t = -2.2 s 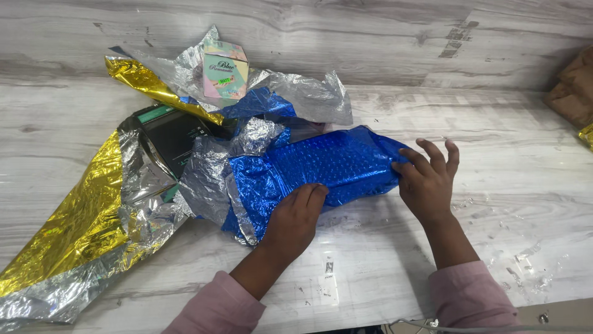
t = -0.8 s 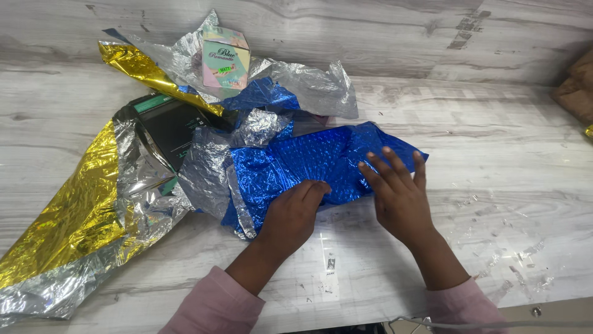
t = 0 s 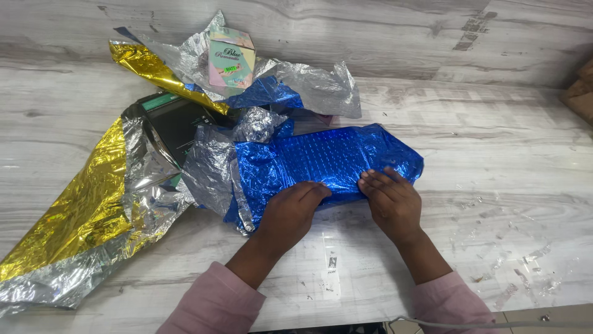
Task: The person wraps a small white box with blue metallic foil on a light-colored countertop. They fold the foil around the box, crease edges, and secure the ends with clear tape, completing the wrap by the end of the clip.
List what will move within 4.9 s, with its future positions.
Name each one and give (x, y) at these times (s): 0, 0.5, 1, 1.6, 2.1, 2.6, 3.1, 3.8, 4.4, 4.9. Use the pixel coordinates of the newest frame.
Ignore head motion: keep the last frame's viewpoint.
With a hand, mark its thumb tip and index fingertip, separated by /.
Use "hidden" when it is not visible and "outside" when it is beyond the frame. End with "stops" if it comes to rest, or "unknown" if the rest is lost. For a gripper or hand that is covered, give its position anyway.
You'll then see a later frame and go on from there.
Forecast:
box wrapped in blue metallic foil: (322, 165) (323, 166) (323, 166) (322, 169) (320, 170) (325, 171) (326, 172) (350, 205) (344, 209) (344, 209)
left hand: (318, 197)/(327, 191) (316, 207)/(316, 202) (280, 219)/(283, 217) (242, 132)/(232, 135) (205, 162)/(209, 149) (348, 211)/(349, 165) (330, 208)/(340, 185) (340, 182)/(347, 174) (332, 176)/(337, 172) (333, 175)/(345, 169)
right hand: (367, 185)/(360, 184) (368, 183)/(361, 183) (368, 184)/(362, 182) (373, 184)/(362, 183) (372, 185)/(363, 184) (372, 186)/(365, 184) (372, 188)/(365, 187) (388, 175)/(382, 170) (334, 227)/(344, 181) (329, 238)/(354, 171)

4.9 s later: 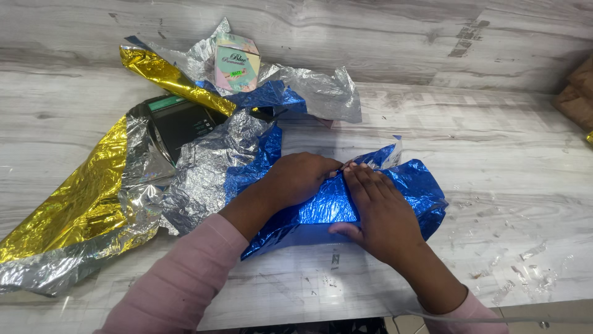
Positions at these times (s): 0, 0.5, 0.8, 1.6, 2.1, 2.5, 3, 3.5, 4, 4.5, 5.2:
box wrapped in blue metallic foil: (341, 204) (344, 207) (342, 204) (341, 200) (339, 202) (338, 201) (342, 195) (348, 192) stops
left hand: (330, 172)/(342, 166) (347, 199)/(345, 171) (353, 217)/(342, 172) (351, 217)/(343, 176) (293, 209)/(294, 174) (380, 245)/(364, 168) (344, 223)/(334, 169) stops
right hand: (327, 232)/(350, 168) (330, 229)/(352, 173) (339, 235)/(361, 168) (348, 235)/(357, 178) (347, 233)/(358, 178) (347, 222)/(357, 173) (347, 222)/(355, 170) (387, 216)/(401, 170) (466, 203)/(464, 199) (467, 207)/(464, 210) (464, 206)/(468, 205)

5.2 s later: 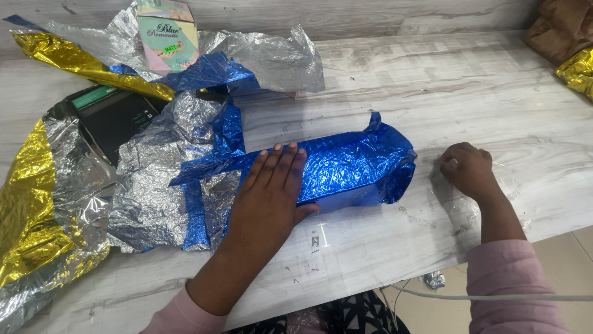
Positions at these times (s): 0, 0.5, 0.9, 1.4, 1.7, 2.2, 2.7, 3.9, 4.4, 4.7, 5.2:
box wrapped in blue metallic foil: (320, 174) (318, 177) (312, 181) (307, 187) (305, 186) (307, 184) (306, 183) (309, 185) (306, 187) (310, 182) (304, 160)
strip of clear tape: (442, 164) (434, 175) (350, 185) (319, 163) (314, 156) (313, 151) (313, 151) (318, 157) (314, 165) (317, 160) (307, 120)
left hand: (321, 211)/(299, 151) (320, 213)/(298, 153) (317, 213)/(298, 155) (319, 216)/(299, 155) (317, 216)/(316, 163) (316, 213)/(318, 170) (315, 213)/(322, 171) (313, 220)/(319, 160) (264, 196)/(238, 142) (233, 193)/(230, 185) (234, 190)/(238, 172)
right hand: (440, 164)/(444, 162) (440, 175)/(438, 171) (359, 180)/(355, 166) (317, 149)/(312, 141) (313, 147)/(308, 137) (314, 150)/(310, 137) (309, 144)/(311, 134) (347, 155)/(316, 128) (338, 222)/(342, 212) (319, 234)/(321, 214) (343, 193)/(334, 173)

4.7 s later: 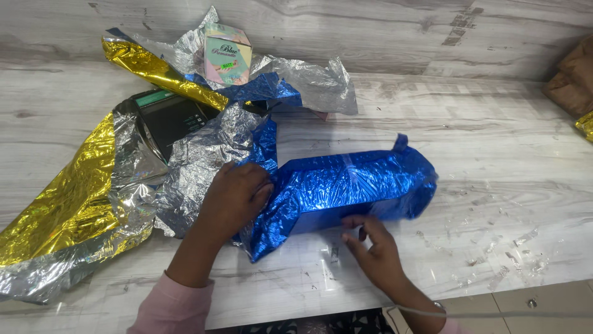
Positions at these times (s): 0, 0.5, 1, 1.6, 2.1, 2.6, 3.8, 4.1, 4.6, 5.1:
box wrapped in blue metallic foil: (340, 189) (334, 172) (351, 178) (374, 143) (391, 126) (399, 134) (372, 158) (370, 157) (365, 160) (365, 162)
strip of clear tape: (350, 170) (342, 136) hidden hidden hidden hidden hidden hidden hidden hidden
left hand: (273, 189)/(271, 182) (271, 189)/(276, 173) (315, 221)/(319, 163) (352, 225)/(363, 183) (326, 205)/(329, 177) (313, 155)/(325, 150) (363, 211)/(331, 158) (359, 190)/(343, 150) (338, 158)/(312, 120) (359, 148)/(348, 104)
right hand: (342, 241)/(346, 222) (368, 206)/(361, 187) (380, 181)/(370, 172) (369, 189)/(432, 147) (395, 154)/(469, 122) (408, 183)/(425, 134) (390, 174)/(405, 138) (395, 156)/(400, 135) (402, 153)/(401, 138) (400, 150)/(396, 135)

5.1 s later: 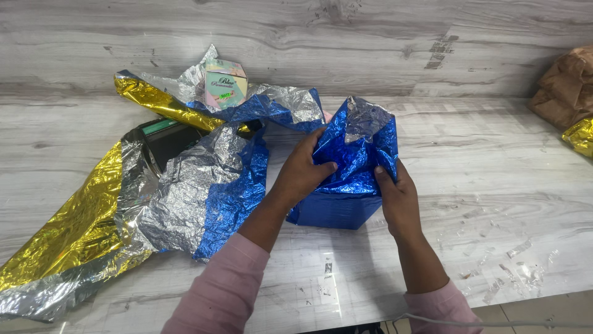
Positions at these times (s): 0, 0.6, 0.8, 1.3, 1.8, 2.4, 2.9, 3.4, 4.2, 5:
box wrapped in blue metallic foil: (347, 178) (345, 175) (348, 176) (345, 177) (346, 177) (345, 178) (342, 178) (336, 185) (338, 184) (341, 181)
left hand: (339, 165)/(327, 127) (317, 150)/(323, 125) (321, 153)/(328, 125) (321, 169)/(306, 131) (325, 161)/(321, 135) (342, 179)/(333, 145) (362, 215)/(337, 148) (329, 205)/(325, 131) (331, 174)/(329, 133) (355, 200)/(339, 163)
right hand: (378, 166)/(374, 152) (368, 166)/(405, 130) (339, 199)/(338, 172) (333, 172)/(334, 145) (333, 171)/(334, 162) (352, 161)/(345, 152) (379, 157)/(379, 141) (348, 175)/(346, 151) (346, 176)/(345, 150) (360, 165)/(364, 136)

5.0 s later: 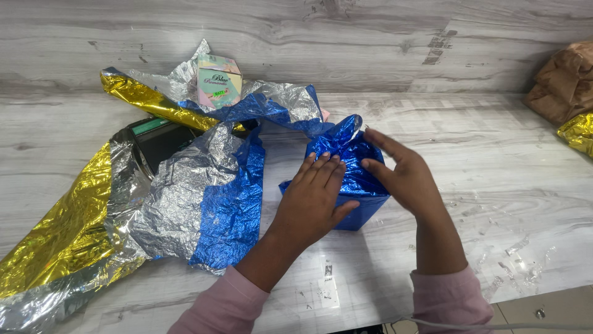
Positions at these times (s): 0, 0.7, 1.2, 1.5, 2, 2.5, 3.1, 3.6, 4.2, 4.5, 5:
left hand: (357, 203)/(341, 164) (353, 198)/(341, 165) (351, 202)/(335, 161) (321, 186)/(327, 146) (326, 174)/(336, 152) (341, 197)/(343, 174) (348, 213)/(346, 182) (344, 210)/(350, 188) (342, 197)/(346, 184) (342, 198)/(341, 172) (345, 201)/(343, 170)
right hand: (362, 166)/(366, 135) (357, 164)/(346, 156) (359, 177)/(347, 162) (354, 179)/(343, 168) (338, 208)/(337, 179) (374, 180)/(372, 156) (430, 198)/(425, 187) (481, 242)/(479, 232) (367, 214)/(377, 184) (346, 195)/(352, 166) (359, 181)/(349, 174)

